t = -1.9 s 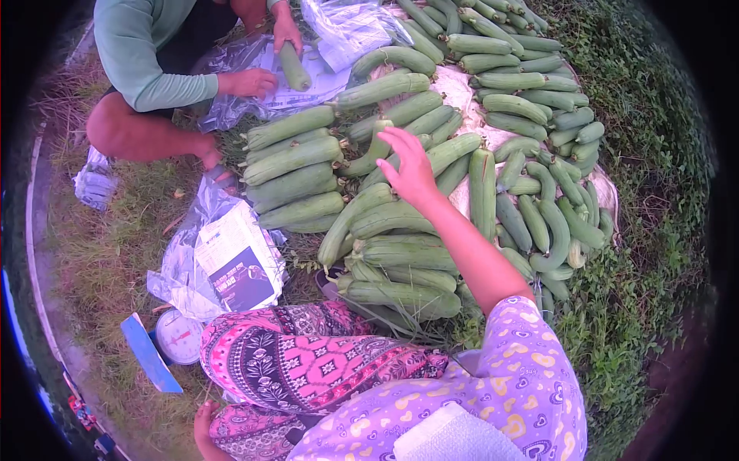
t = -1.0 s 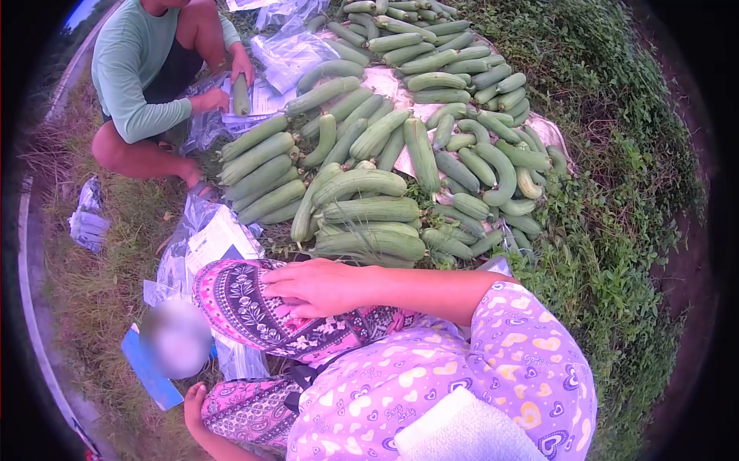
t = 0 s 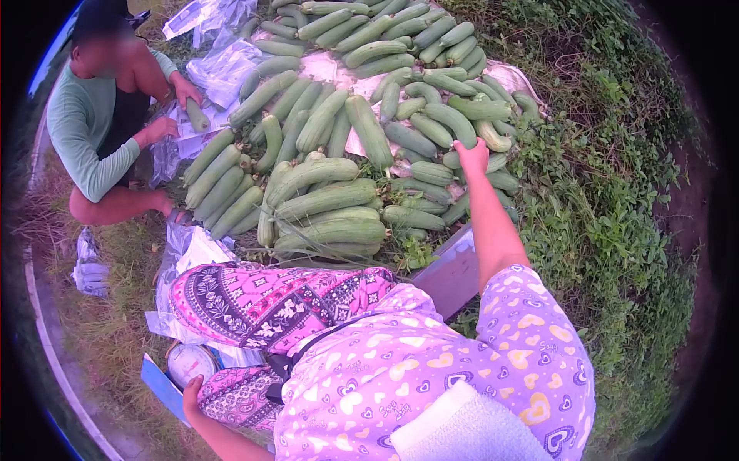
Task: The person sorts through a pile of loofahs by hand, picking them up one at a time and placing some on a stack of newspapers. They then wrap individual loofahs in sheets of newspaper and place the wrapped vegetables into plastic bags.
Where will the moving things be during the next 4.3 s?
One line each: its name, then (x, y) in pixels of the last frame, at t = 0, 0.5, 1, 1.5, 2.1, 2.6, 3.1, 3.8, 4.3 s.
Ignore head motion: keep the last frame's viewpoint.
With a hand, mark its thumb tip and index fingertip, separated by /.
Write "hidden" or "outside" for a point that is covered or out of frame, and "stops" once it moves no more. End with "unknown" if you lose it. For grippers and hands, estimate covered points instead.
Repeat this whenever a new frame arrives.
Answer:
hook-shaped green loofah: (456, 121) (529, 150) (535, 153) (530, 163) stops
short stubby loofah: (432, 173) (432, 173) (432, 173) (432, 173) (432, 173) (463, 166) (462, 187) stops
small green loofah: (413, 218) (413, 218) (413, 218) (413, 218) (413, 218) (413, 218) (399, 216) (467, 153) (463, 167)
right hand: (455, 143)/(478, 140) (527, 171)/(521, 171) (529, 165)/(524, 176) (505, 158)/(513, 152) (429, 198)/(452, 162) (478, 189)/(483, 152) (412, 226)/(401, 206) (475, 158)/(470, 135) (407, 239)/(416, 225)

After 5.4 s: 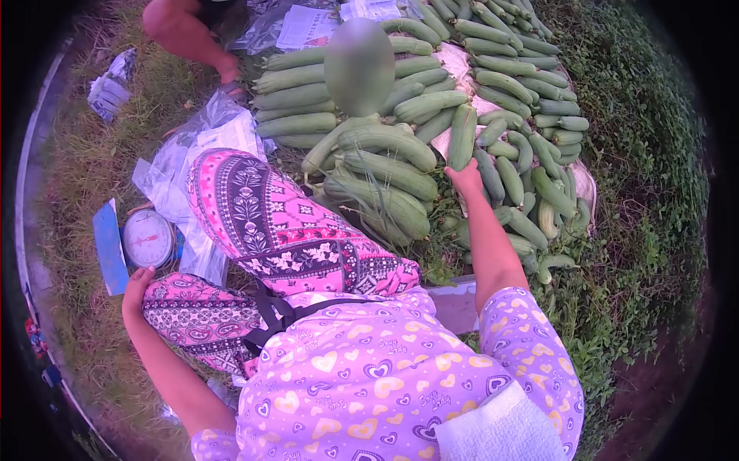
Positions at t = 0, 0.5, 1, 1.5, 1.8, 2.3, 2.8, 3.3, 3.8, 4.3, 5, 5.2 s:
thick straight ribbed loofah: (462, 136) (467, 111) (454, 112) (451, 122) stops
large curved loofah: (390, 172) (390, 172) (390, 172) (381, 191) (388, 161) (409, 116) (398, 141) (409, 145) stops
long dark green loofah: (382, 203) (382, 203) (382, 203) (382, 203) (382, 203) (382, 203) (382, 203) (382, 203) (382, 203) (382, 203) (381, 155) (378, 175)
left hand: (151, 267)/(154, 270) (153, 268)/(156, 269) (152, 271)/(155, 273) (151, 281)/(154, 281) (149, 287)/(153, 286) (152, 289)/(154, 287) (156, 281)/(153, 275) stops
right hand: (444, 168)/(470, 161) (464, 117)/(451, 119) (435, 118)/(434, 123) (403, 210)/(406, 183) (404, 188)/(413, 156) (420, 143)/(428, 119) (421, 165)/(425, 134) (365, 219)/(367, 211) (341, 219)/(352, 194) (337, 220)/(349, 195) (353, 120)/(350, 125) (354, 154)/(359, 141)

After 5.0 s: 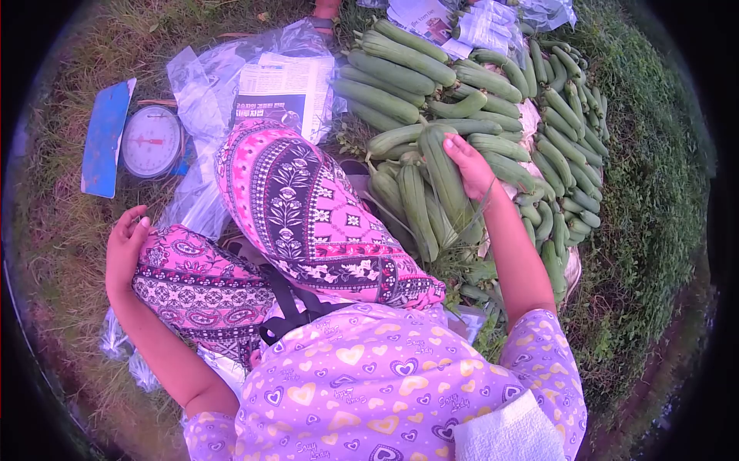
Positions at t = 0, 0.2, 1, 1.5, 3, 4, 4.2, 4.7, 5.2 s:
long dark green loofah: (447, 181) (431, 193) stops
left hand: (146, 219)/(145, 209) (145, 223)/(144, 212) (145, 221)/(143, 211) (146, 227)/(141, 215) (140, 239)/(136, 226) (140, 236)/(134, 221) (142, 236)/(138, 220) (143, 224)/(144, 211) (140, 230)/(140, 216)
right hand: (446, 140)/(434, 137) (423, 166)/(429, 153) (451, 165)/(453, 151) (467, 157)/(464, 131) (357, 195)/(348, 144) (434, 276)/(431, 276) (431, 286)/(428, 285) (437, 314)/(443, 299) (382, 254)/(387, 247)

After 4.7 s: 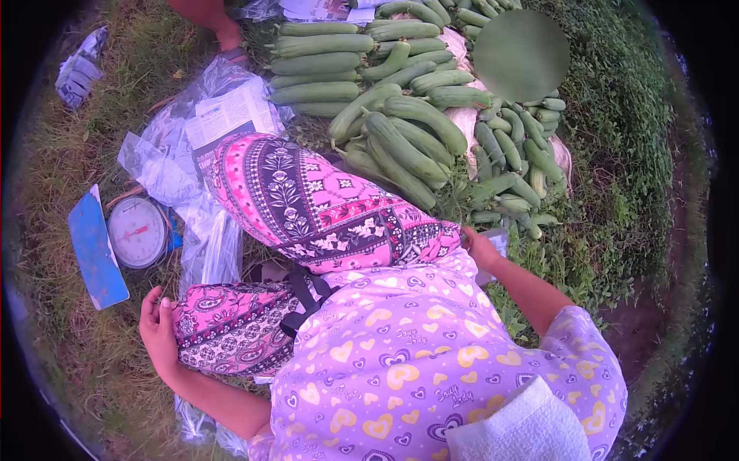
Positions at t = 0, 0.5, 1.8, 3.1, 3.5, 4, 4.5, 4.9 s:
long dark green loofah: (404, 150) (404, 150) (404, 150) (426, 87) (417, 88) (423, 90) stops
long light green ribbed loofah: (398, 172) (398, 172) (398, 172) (398, 172) (398, 172) (384, 158) (426, 89) (406, 72)
left hand: (164, 299)/(159, 288) (164, 305)/(157, 294) (162, 306)/(155, 295) (178, 292)/(166, 289) (187, 300)/(174, 298) stops
right hand: (461, 249)/(460, 234) (386, 221)/(387, 214) (368, 165)/(360, 166) (429, 95)/(424, 68) (411, 90)/(404, 72) (386, 176)/(394, 138) (428, 93)/(419, 60) (409, 78)/(399, 59)

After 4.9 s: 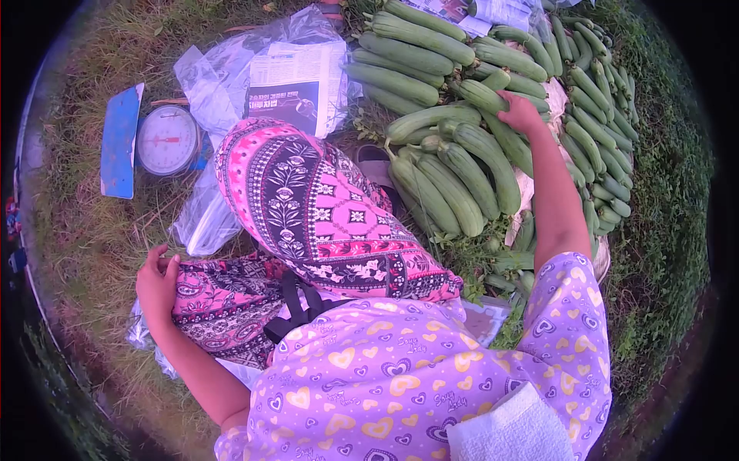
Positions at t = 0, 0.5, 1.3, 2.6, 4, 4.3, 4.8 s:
large curved loofah: (491, 160) (479, 145) hidden hidden hidden hidden hidden
long light green ribbed loofah: (499, 106) (510, 94) stops
plump green loofah with stem: hidden hidden hidden (273, 95) (286, 103) (275, 98) (276, 98)
left hand: (174, 259)/(163, 249) (187, 269)/(176, 259) (294, 230)/(283, 210) (263, 164)/(259, 154) (262, 145)/(264, 133) (259, 133)/(257, 133) (257, 127)/(255, 121)
right hand: (499, 116)/(498, 91) (471, 152)/(472, 137) (468, 174)/(472, 176) (266, 104)/(264, 87) (307, 109)/(303, 94) (297, 120)/(292, 107) (303, 117)/(306, 117)

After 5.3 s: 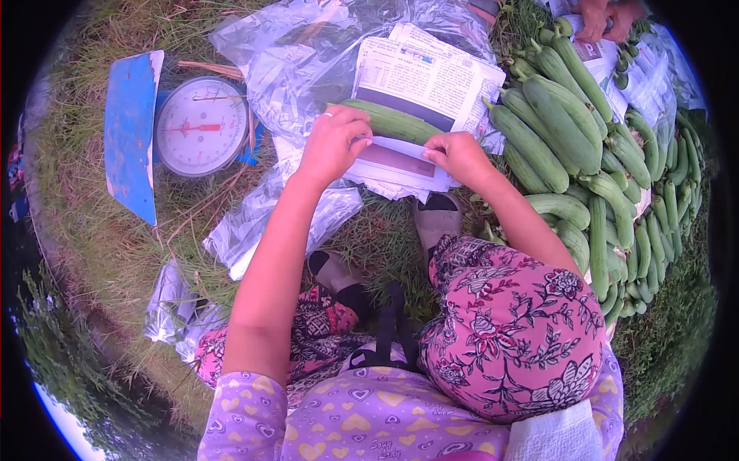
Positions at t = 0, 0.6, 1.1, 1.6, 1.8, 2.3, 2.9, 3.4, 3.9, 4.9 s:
plump green loofah with stem: (395, 124) (405, 112) (391, 108) (398, 127) (366, 199) (199, 330) (225, 304) (296, 272) (286, 230) (269, 236)
newspaper sheet with dark advert: (410, 98) (415, 93) (388, 106) (406, 111) (393, 172) (224, 285) (250, 275) (313, 260) (303, 220) (282, 231)
bundle of clear plastic bags: (261, 228) (261, 228) (261, 228) (261, 228) (261, 228) (261, 228) (261, 228) (268, 227) (233, 213) (247, 201)
left hand: (368, 139)/(367, 133) (373, 89)/(368, 81) (408, 124)/(410, 124) (396, 166)/(386, 138) (352, 220)/(358, 173) (183, 338)/(178, 343) (183, 296)/(156, 304) (241, 246)/(235, 240) (238, 256)/(219, 256) (245, 250)/(235, 239)
right hand: (428, 154)/(429, 150) (411, 132)/(407, 115) (401, 125)/(407, 99) (434, 98)/(438, 31) (427, 226)/(397, 156) (252, 358)/(200, 308) (258, 321)/(265, 283) (316, 289)/(316, 264) (295, 251)/(300, 231) (272, 246)/(282, 232)

